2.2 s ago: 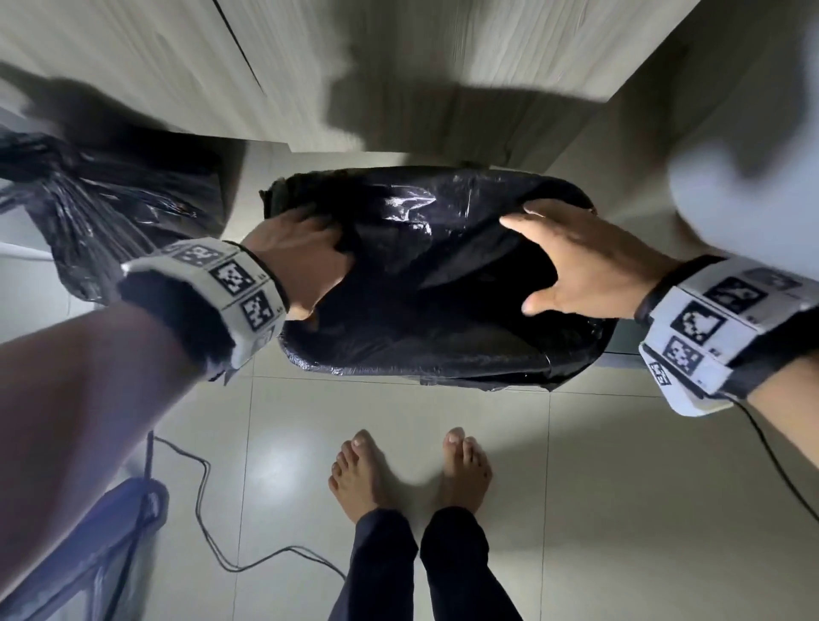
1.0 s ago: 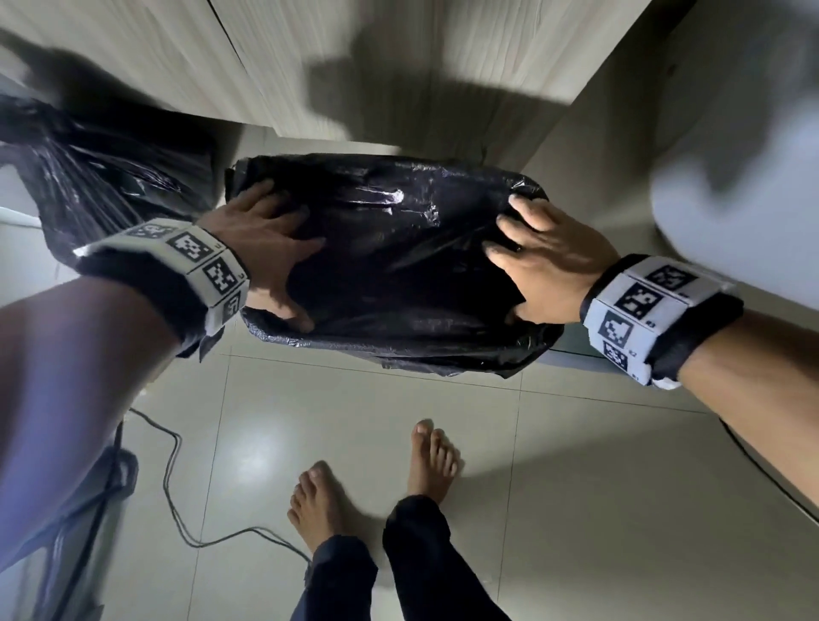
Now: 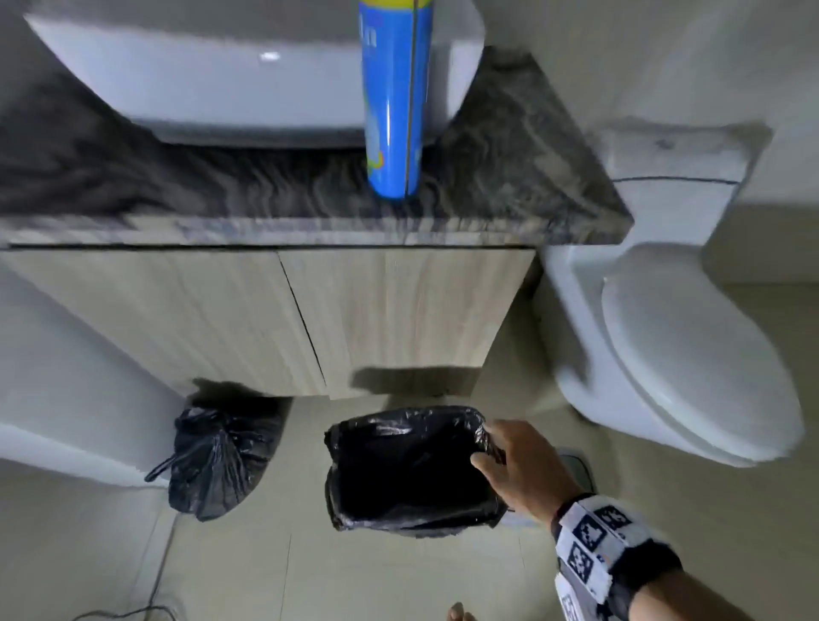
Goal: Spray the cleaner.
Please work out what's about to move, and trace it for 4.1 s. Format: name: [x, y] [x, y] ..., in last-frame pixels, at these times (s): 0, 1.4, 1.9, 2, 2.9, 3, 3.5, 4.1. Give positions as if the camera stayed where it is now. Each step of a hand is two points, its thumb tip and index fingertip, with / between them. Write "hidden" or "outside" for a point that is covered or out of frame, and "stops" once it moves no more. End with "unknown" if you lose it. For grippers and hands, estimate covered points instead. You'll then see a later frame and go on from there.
blue spray can: [394, 90] hidden hidden hidden [391, 536] [387, 532] [409, 543] [485, 536]

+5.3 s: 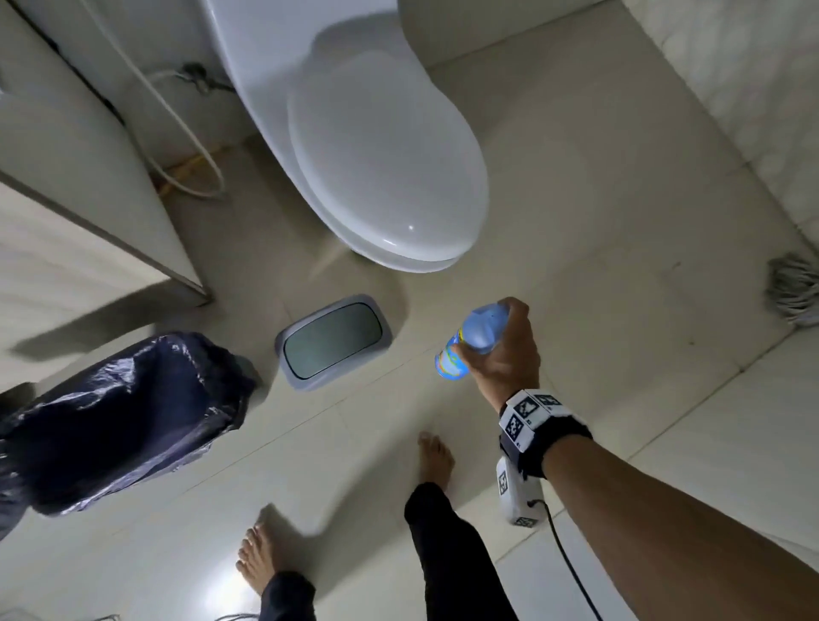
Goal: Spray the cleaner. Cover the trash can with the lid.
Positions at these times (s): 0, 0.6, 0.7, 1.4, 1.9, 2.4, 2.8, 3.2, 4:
right hand: [456, 347]/[491, 313] [462, 332]/[487, 313] [457, 334]/[480, 316] [455, 341]/[486, 316] [426, 400]/[440, 384] [374, 334]/[383, 321] [375, 322]/[381, 319] [377, 322]/[383, 327] [400, 322]/[393, 318]

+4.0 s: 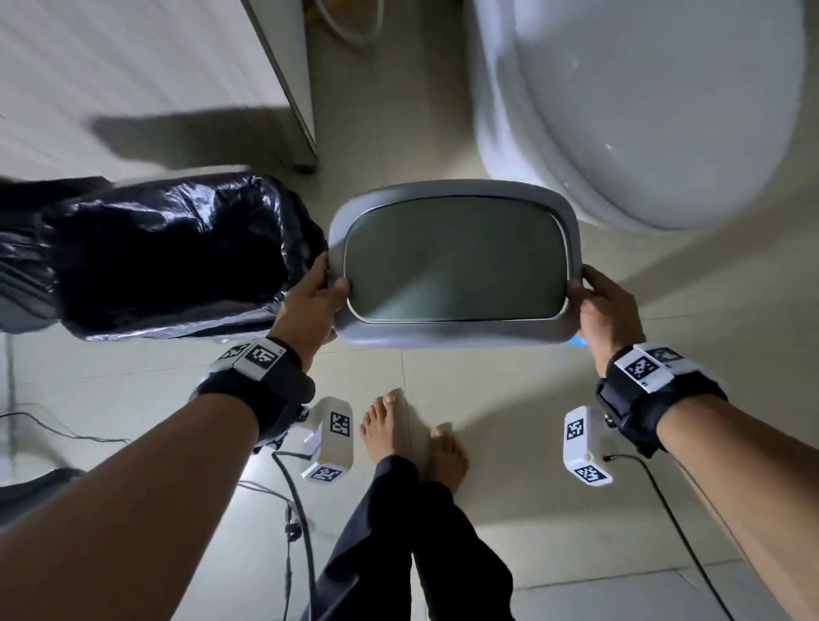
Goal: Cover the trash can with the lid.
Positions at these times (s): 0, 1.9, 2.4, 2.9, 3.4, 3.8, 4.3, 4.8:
gray and green swing lid: [454, 262] [139, 237] [132, 235] [140, 244] [119, 246] [132, 245] [160, 250] [299, 275]
green trash can: [179, 259] [179, 259] [179, 259] [179, 259] [179, 259] [284, 327] [292, 333] [357, 342]
black garbage bag liner: [179, 259] [179, 259] [179, 259] [179, 259] [179, 259] [180, 336] [196, 343] [295, 360]
left hand: [349, 282]/[349, 252] [31, 273]/[45, 255] [39, 278]/[61, 280] [46, 285]/[65, 282] [45, 279]/[56, 260] [52, 289]/[67, 271] [67, 252]/[86, 252] [237, 183]/[234, 208]
right hand: [569, 286]/[562, 276] [284, 251]/[292, 240] unknown

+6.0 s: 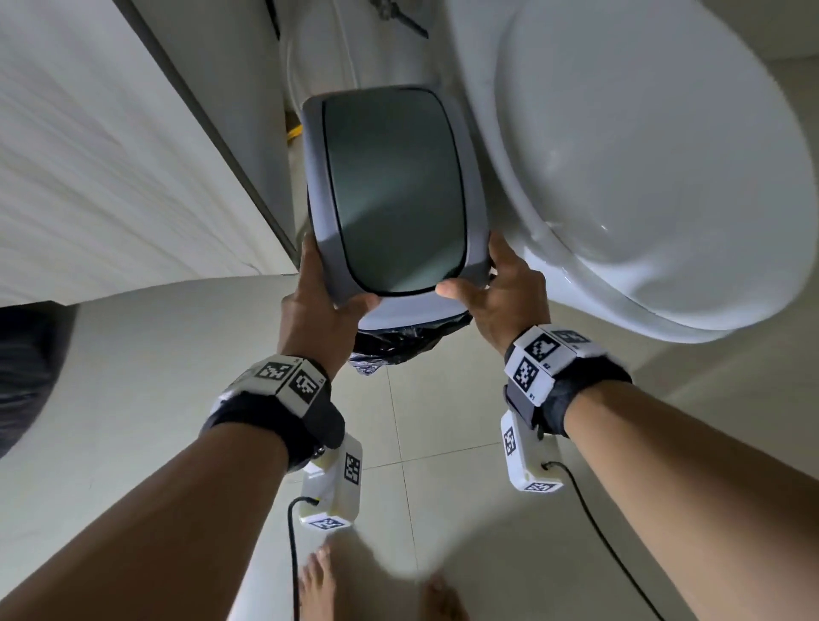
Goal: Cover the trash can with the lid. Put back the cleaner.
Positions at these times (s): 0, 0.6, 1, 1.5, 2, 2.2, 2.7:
gray and green swing lid: [394, 202] [375, 57] [376, 34] [378, 38] [378, 38] hidden hidden
green trash can: [403, 343] [391, 238] [393, 228] [388, 217] stops
black garbage bag liner: [399, 343] [383, 207] [384, 195] [377, 180] [377, 180] [377, 180] hidden
left hand: [371, 297]/[322, 234] [348, 141]/[298, 82] [348, 121]/[302, 66] [372, 244]/[338, 186] [377, 490]/[372, 465] [395, 512]/[389, 486] [406, 551]/[403, 519]
right hand: [437, 284]/[476, 241] [424, 133]/[456, 87] [412, 116]/[450, 80] [430, 210]/[454, 180] [621, 493]/[631, 473] [659, 476]/[678, 440] [629, 441]/[669, 413]

